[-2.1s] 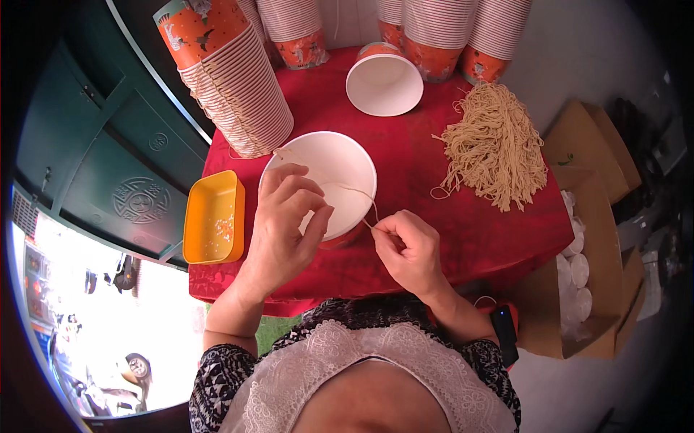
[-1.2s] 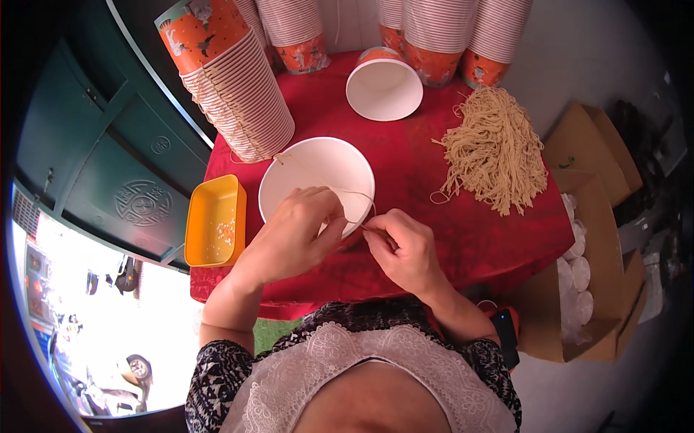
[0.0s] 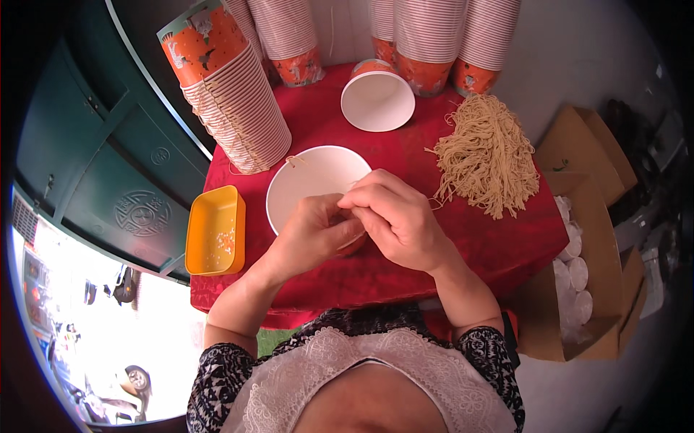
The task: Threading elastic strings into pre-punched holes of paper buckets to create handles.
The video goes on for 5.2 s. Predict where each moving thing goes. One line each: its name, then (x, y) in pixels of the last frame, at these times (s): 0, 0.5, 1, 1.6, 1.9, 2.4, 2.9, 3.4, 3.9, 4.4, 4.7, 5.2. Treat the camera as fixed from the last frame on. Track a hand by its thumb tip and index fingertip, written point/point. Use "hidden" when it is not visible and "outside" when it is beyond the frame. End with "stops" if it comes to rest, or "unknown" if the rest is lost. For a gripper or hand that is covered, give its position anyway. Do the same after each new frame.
beige elastic string: (354, 182) (365, 173) (363, 176) (363, 182) (366, 174) (362, 179) (358, 182) (360, 191) (362, 191) (360, 192) (359, 196) (360, 191)
left hand: (363, 224)/(362, 228) (355, 219)/(353, 219) (356, 219)/(353, 215) (358, 217)/(352, 216) (356, 225)/(351, 219) (346, 216)/(345, 209) (354, 224)/(346, 216) (342, 213)/(337, 214) (342, 221)/(340, 214) (345, 237)/(347, 232) (346, 231)/(347, 223) (345, 231)/(350, 223)
right hand: (359, 204)/(350, 200) (377, 220)/(369, 205) (370, 215)/(374, 212) (366, 226)/(371, 224) (372, 211)/(370, 205) (368, 213)/(360, 201) (362, 224)/(364, 216) (369, 236)/(369, 233) (369, 222)/(373, 220) (362, 223)/(366, 219) (359, 230)/(361, 226) (361, 227)/(363, 228)

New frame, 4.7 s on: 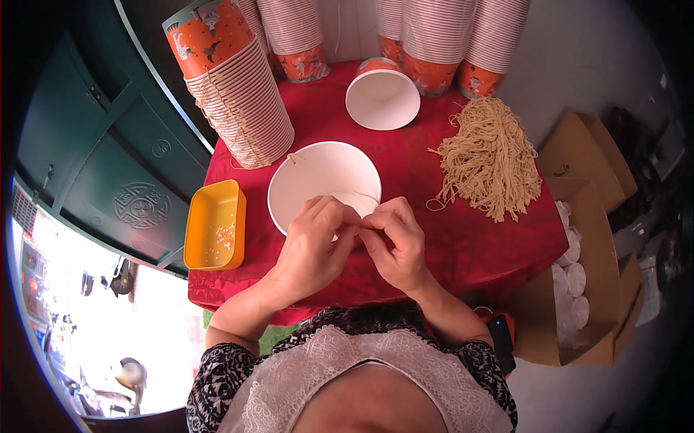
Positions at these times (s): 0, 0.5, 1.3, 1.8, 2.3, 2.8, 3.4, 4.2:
orange Halloween paper bucket: (324, 193) (324, 193) (324, 193) (329, 190) (328, 191) (334, 164) (300, 165) (125, 63)
beige elastic string: (363, 195) (365, 189) (363, 189) (371, 189) (363, 183) hidden hidden (152, 113)
left hand: (350, 230)/(351, 222) (348, 230)/(354, 222) (353, 230)/(355, 230) (345, 229)/(345, 230) (348, 235)/(348, 228) (287, 219)/(268, 205) (252, 226)/(254, 220) (85, 78)/(83, 78)
right hand: (362, 228)/(365, 225) (364, 226)/(366, 227) (368, 232)/(370, 226) (383, 227)/(388, 227) (367, 232)/(365, 213) (394, 205)/(396, 197) (361, 228)/(359, 221) (430, 228)/(424, 220)

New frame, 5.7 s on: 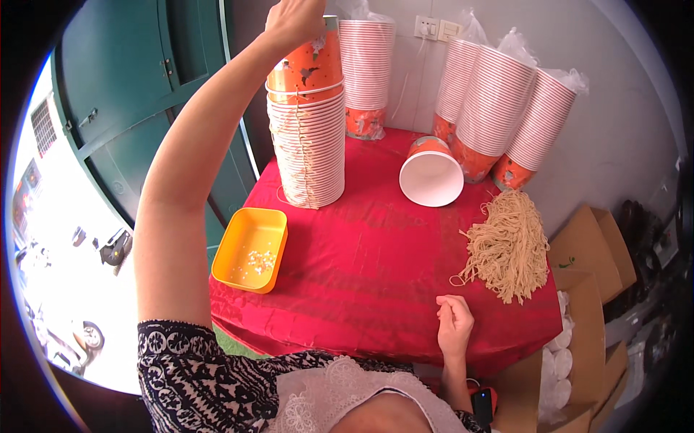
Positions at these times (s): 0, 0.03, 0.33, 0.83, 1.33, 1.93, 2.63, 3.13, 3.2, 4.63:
orange Halloween paper bucket: (432, 178) (432, 178) (432, 178) (432, 178) (432, 178) (432, 178) (432, 178) (432, 178) (431, 177) (430, 205)
orange Halloween paper bucket: (430, 145) (430, 145) (430, 145) (430, 145) (430, 145) (430, 145) (430, 145) (430, 145) (430, 145) (434, 167)
left hand: (316, 25)/(313, 19) (311, 26)/(307, 20) (311, 24)/(310, 19) (309, 26)/(308, 21) (323, 29)/(318, 23) (313, 26)/(307, 23) (341, 60)/(338, 46) (401, 178)/(387, 168) (403, 177)/(389, 171) (391, 194)/(388, 194)
right hand: (443, 304)/(438, 300) (443, 304)/(438, 300) (443, 304)/(439, 300) (443, 304)/(439, 300) (442, 304)/(438, 301) (442, 304)/(439, 301) (443, 301)/(438, 297) (450, 269)/(449, 261) (451, 273)/(450, 266) (460, 214)/(464, 211)

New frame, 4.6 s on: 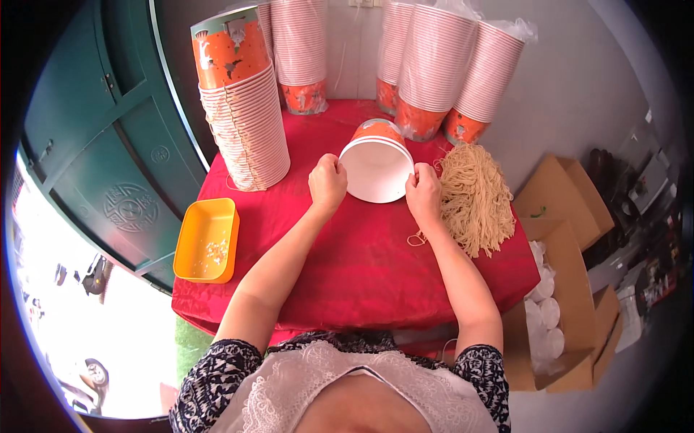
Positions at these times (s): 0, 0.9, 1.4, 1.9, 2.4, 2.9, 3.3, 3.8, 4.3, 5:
orange Halloween paper bucket: (376, 168) (374, 173) (367, 160) (359, 161) (354, 166) (329, 189) (336, 189) (323, 214) (325, 217) (360, 205)
orange Halloween paper bucket: (380, 131) (383, 167) hidden hidden hidden (395, 142) (387, 145) stops
left hand: (339, 164)/(335, 164) (334, 166)/(344, 144) (323, 167)/(335, 149) (316, 175)/(310, 175) (311, 189)/(315, 180) (278, 199)/(274, 185) (321, 205)/(308, 201) (328, 243)/(327, 236) (329, 251)/(327, 245) (332, 255)/(329, 248)
right hand: (412, 174)/(416, 170) (415, 174)/(409, 173) (393, 168)/(397, 162) (405, 161)/(409, 164) (393, 166)/(399, 174) (420, 143)/(417, 150) (329, 198)/(328, 198) (346, 236)/(347, 232) (351, 246)/(349, 236) (339, 261)/(344, 253)

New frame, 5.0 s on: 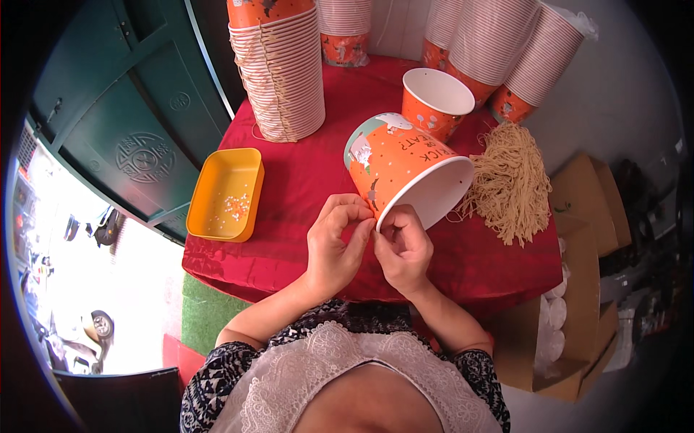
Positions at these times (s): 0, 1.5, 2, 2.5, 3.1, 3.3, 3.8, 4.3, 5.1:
orange Halloween paper bucket: (406, 171) (357, 170) stops
beige elastic string: hidden (451, 218) (450, 217) (470, 205) (465, 219) (470, 224) (461, 224) (451, 237) (457, 237)
left hand: (367, 223)/(365, 216) (204, 185)/(205, 180) (309, 231)/(328, 230) (403, 252)/(406, 235) (394, 259)/(394, 251) (395, 261)/(396, 253) (408, 249)/(396, 260) (385, 251)/(375, 253) (325, 200)/(332, 189)
right hand: (372, 231)/(380, 222) (465, 219)/(467, 217) (462, 218)/(465, 218) (442, 233)/(446, 232) (452, 238)/(458, 238) (448, 238)/(455, 239) (413, 257)/(422, 255) (394, 257)/(398, 255) (404, 253)/(407, 260)

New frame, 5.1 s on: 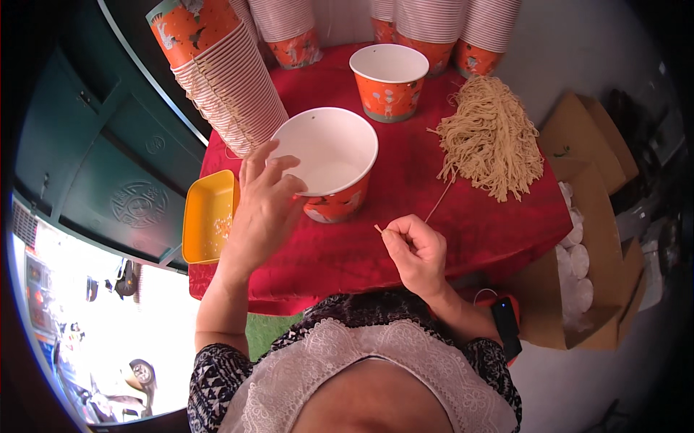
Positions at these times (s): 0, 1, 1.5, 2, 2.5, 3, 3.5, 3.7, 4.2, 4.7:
orange Halloween paper bucket: (324, 163) (336, 175) stops
beige elastic string: (437, 205) (439, 203) (439, 201) (439, 200) (433, 201) (415, 182) (378, 176) stops
left hand: (294, 198)/(296, 187) (329, 194)/(332, 189) (346, 204)/(359, 185) (356, 206)/(356, 203) (367, 202)/(362, 213) (377, 204)/(377, 202) (373, 197)/(369, 201) (373, 198)/(370, 201) (371, 195)/(365, 196) (370, 197)/(367, 193)
right hand: (383, 233)/(389, 239) (379, 217)/(385, 222) (375, 213)/(381, 216) (374, 214)/(380, 215) (371, 220)/(374, 218) (401, 192)/(393, 195) (388, 194)/(383, 181) (386, 192)/(387, 185) (386, 195)/(387, 183) (381, 193)/(386, 189)

